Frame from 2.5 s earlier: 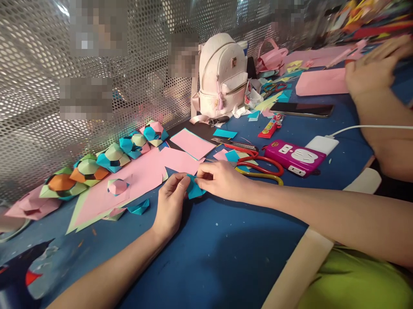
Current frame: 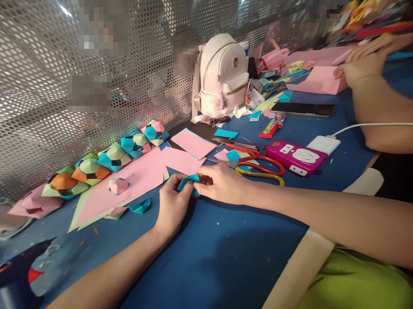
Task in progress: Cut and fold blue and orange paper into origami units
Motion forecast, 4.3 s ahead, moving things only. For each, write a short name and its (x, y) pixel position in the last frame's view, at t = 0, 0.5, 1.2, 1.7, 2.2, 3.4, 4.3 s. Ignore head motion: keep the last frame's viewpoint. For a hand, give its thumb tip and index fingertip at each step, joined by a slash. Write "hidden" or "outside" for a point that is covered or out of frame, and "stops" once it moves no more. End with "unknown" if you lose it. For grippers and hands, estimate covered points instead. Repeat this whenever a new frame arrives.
blue folded origami unit: (190, 182) (190, 182) (194, 183) (199, 181) (197, 182) (195, 188) (196, 191)
left hand: (193, 183)/(193, 183) (193, 183)/(193, 182) (195, 180)/(190, 181) (196, 180)/(194, 179) (193, 177)/(195, 175) (191, 177)/(194, 179) (194, 178)/(193, 180)
right hand: (197, 184)/(205, 186) (199, 185)/(209, 188) (200, 180)/(201, 183) (201, 175)/(204, 178) (201, 175)/(206, 180) (202, 180)/(206, 185) (201, 179)/(205, 184)

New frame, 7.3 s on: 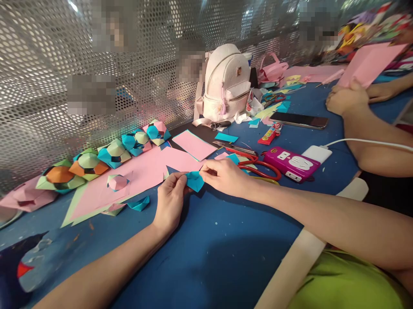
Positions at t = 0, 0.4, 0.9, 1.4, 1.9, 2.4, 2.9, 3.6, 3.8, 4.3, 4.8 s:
blue folded origami unit: (195, 181) (195, 183) (197, 187) (195, 177) (195, 177) (184, 203) (190, 213) (183, 190) (166, 215) (138, 227) (114, 228)
blue folded origami unit: (139, 203) (139, 203) (139, 203) (139, 203) (150, 204) (162, 205) (182, 193) (159, 203) (143, 190) (134, 200) (134, 200)
left hand: (188, 174)/(192, 176) (191, 174)/(194, 178) (196, 179)/(197, 179) (189, 174)/(189, 166) (149, 202)/(145, 193) (155, 214)/(160, 212) (178, 220)/(185, 217) (152, 212)/(162, 207) (138, 198)/(146, 194) (134, 209)/(138, 197) (118, 219)/(128, 210)
right hand: (204, 173)/(207, 179) (203, 175)/(207, 180) (201, 179)/(206, 184) (200, 169)/(205, 174) (200, 168)/(205, 174) (189, 186)/(194, 191) (187, 189)/(190, 193) (187, 183)/(194, 186) (173, 200)/(177, 204) (154, 212)/(150, 212) (185, 181)/(183, 176)

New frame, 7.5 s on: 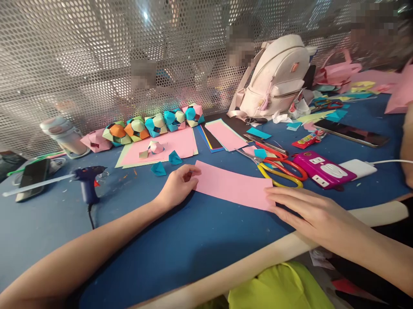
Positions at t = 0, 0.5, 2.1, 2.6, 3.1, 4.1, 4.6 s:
pink paper strip: (233, 187) (223, 182) (225, 179) (225, 179) (225, 179) (222, 186) (223, 174)
blue paper strip: hidden hidden (215, 123) (207, 116) (199, 109) (185, 130) (184, 140)
small stack of pink and green sheets: (225, 135) (225, 135) (231, 123) (235, 124) (232, 127) (237, 130) (237, 130)
left hand: (197, 180)/(201, 173) (186, 172)/(193, 164) (224, 127)/(219, 125) unknown
right hand: (278, 210)/(265, 207) (238, 152)/(239, 149) (233, 138)/(233, 144) (232, 139)/(231, 143) (232, 145)/(229, 145) (212, 183)/(217, 171) (217, 158)/(216, 162)

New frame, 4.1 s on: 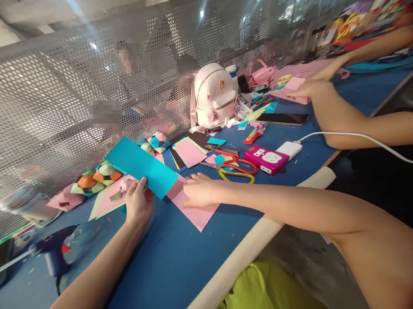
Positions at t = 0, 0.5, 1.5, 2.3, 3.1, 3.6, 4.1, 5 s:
pink paper strip: (194, 206) (189, 195) (185, 149) (190, 152) stops
blue paper strip: (142, 167) (146, 175) (174, 191) (199, 198) (206, 208) (206, 210) (212, 211) (218, 209)
left hand: (148, 177)/(143, 186) (137, 179)/(135, 179) (167, 188)/(161, 183) (168, 188)/(166, 184) (174, 192)/(172, 187) (175, 191)/(172, 189) (177, 195)/(178, 190) (172, 202)/(179, 190)
right hand: (182, 207)/(188, 192) (179, 181)/(182, 185) (180, 159)/(186, 159) (207, 192)/(211, 189) (231, 174)/(228, 174) (235, 175)/(235, 177) (184, 190)/(186, 188) (188, 188)/(184, 179)

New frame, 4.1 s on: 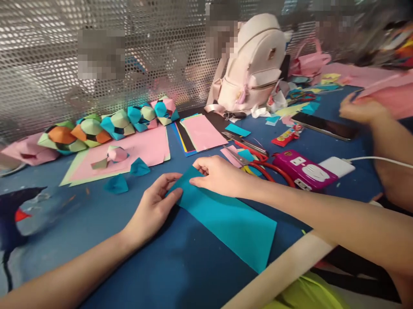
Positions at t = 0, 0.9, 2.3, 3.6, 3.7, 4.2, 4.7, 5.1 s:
blue paper strip: (225, 216) (230, 214) (233, 222) (234, 224) stops
left hand: (184, 186)/(183, 178) (172, 190)/(183, 177) (173, 194)/(178, 196) stops
right hand: (191, 180)/(194, 177) (195, 176)/(190, 164) (203, 197)/(203, 205) (205, 199)/(207, 208) (204, 199)/(208, 208) (205, 200)/(208, 207) (206, 199)/(209, 207) (206, 201)/(216, 211)

